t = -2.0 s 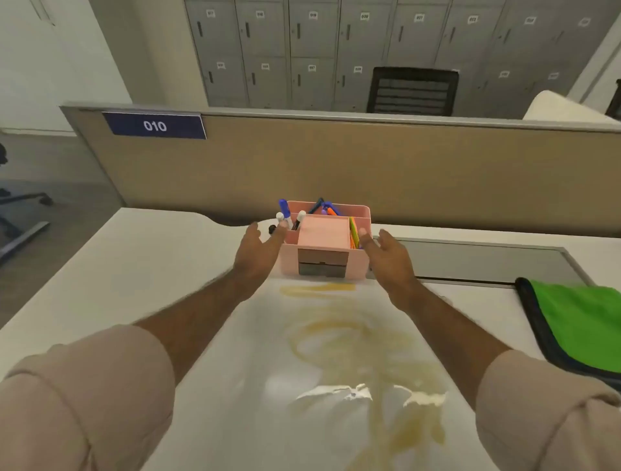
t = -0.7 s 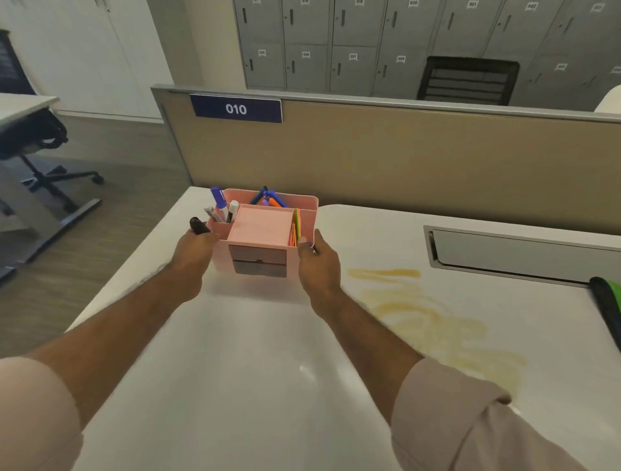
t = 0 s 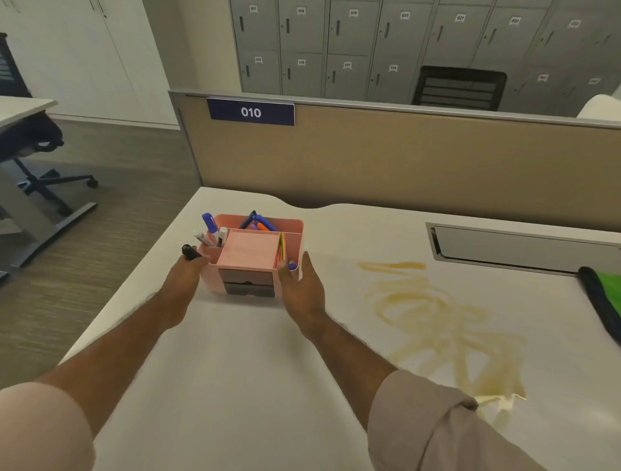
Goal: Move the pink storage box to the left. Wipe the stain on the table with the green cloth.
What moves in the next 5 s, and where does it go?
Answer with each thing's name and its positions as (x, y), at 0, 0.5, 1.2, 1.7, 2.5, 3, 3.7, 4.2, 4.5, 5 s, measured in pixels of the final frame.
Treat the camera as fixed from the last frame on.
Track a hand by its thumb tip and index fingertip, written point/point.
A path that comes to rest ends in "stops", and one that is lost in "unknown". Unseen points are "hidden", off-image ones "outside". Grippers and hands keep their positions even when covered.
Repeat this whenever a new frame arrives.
green cloth with black trim: (604, 299) (604, 299) (604, 299) (604, 299) outside outside (434, 274) (405, 269) (392, 299) (411, 301)
left hand: (204, 255)/(196, 252) (316, 258)/(293, 221) (506, 306)/(481, 257) outside/(598, 281) outside/(620, 324) (584, 286)/(574, 275) (399, 276)/(380, 258) (319, 306)/(315, 288) (323, 321)/(314, 293) (317, 324)/(313, 297)
right hand: (279, 259)/(302, 248) (347, 268)/(372, 242) (556, 304)/(593, 273) outside outside outside/(610, 288) (441, 268)/(437, 256) (363, 265)/(376, 242) (352, 312)/(356, 274) (366, 297)/(377, 265)

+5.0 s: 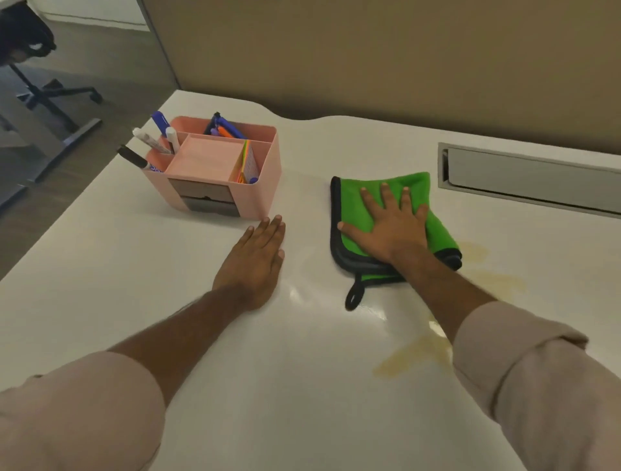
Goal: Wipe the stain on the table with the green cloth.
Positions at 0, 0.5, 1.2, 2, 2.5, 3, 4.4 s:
green cloth with black trim: (390, 228) (407, 323) (439, 381) (470, 324) (541, 269) (473, 374) (526, 425)
left hand: (281, 248)/(281, 219) (288, 278)/(287, 243) (314, 282)/(314, 250) (344, 268)/(339, 234) (343, 267)/(339, 234) (345, 270)/(338, 235) (320, 270)/(315, 235)
right hand: (341, 223)/(364, 188) (359, 310)/(379, 255) (372, 365)/(394, 300) (402, 316)/(417, 261) (478, 252)/(502, 222) (392, 351)/(418, 293) (438, 361)/(488, 321)

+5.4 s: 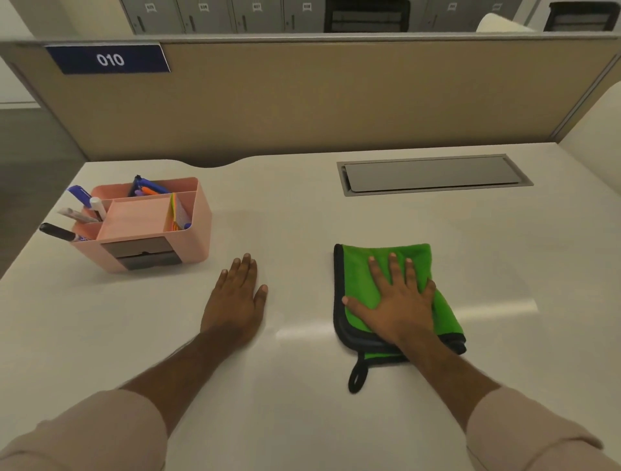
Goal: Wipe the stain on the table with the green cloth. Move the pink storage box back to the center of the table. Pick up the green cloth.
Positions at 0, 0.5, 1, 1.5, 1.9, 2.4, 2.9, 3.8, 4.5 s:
pink storage box: (144, 224) (144, 224) (144, 224) (146, 225) (179, 205) (282, 160) (303, 166) stops
green cloth with black trim: (393, 301) (395, 321) (387, 265) (387, 265) (387, 265) (387, 265) (387, 265) (387, 265) (437, 327)
left hand: (261, 285)/(250, 258) (246, 282)/(237, 253) (143, 240)/(130, 226) (89, 232)/(86, 237) (123, 210)/(120, 210) (234, 157)/(230, 160) (256, 163)/(251, 166) (299, 198)/(285, 199) (363, 310)/(340, 307)
right hand: (348, 295)/(375, 256) (334, 285)/(363, 253) (212, 208)/(224, 202) (184, 216)/(202, 208) (223, 194)/(234, 201) (335, 158)/(327, 169) (347, 158)/(343, 171) (377, 186)/(382, 187) (433, 314)/(441, 311)

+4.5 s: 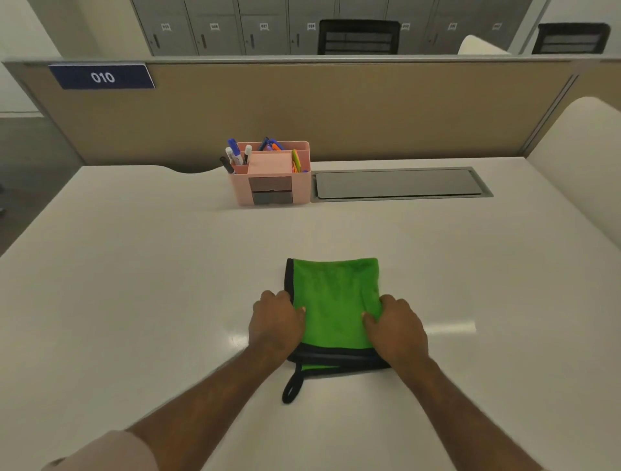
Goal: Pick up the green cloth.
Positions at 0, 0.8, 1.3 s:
green cloth with black trim: (336, 313) (406, 287) (525, 203)
left hand: (302, 304)/(286, 301) (346, 281)/(339, 284) (455, 217)/(447, 219)
right hand: (368, 310)/(379, 308) (419, 285)/(424, 296) (514, 217)/(503, 216)

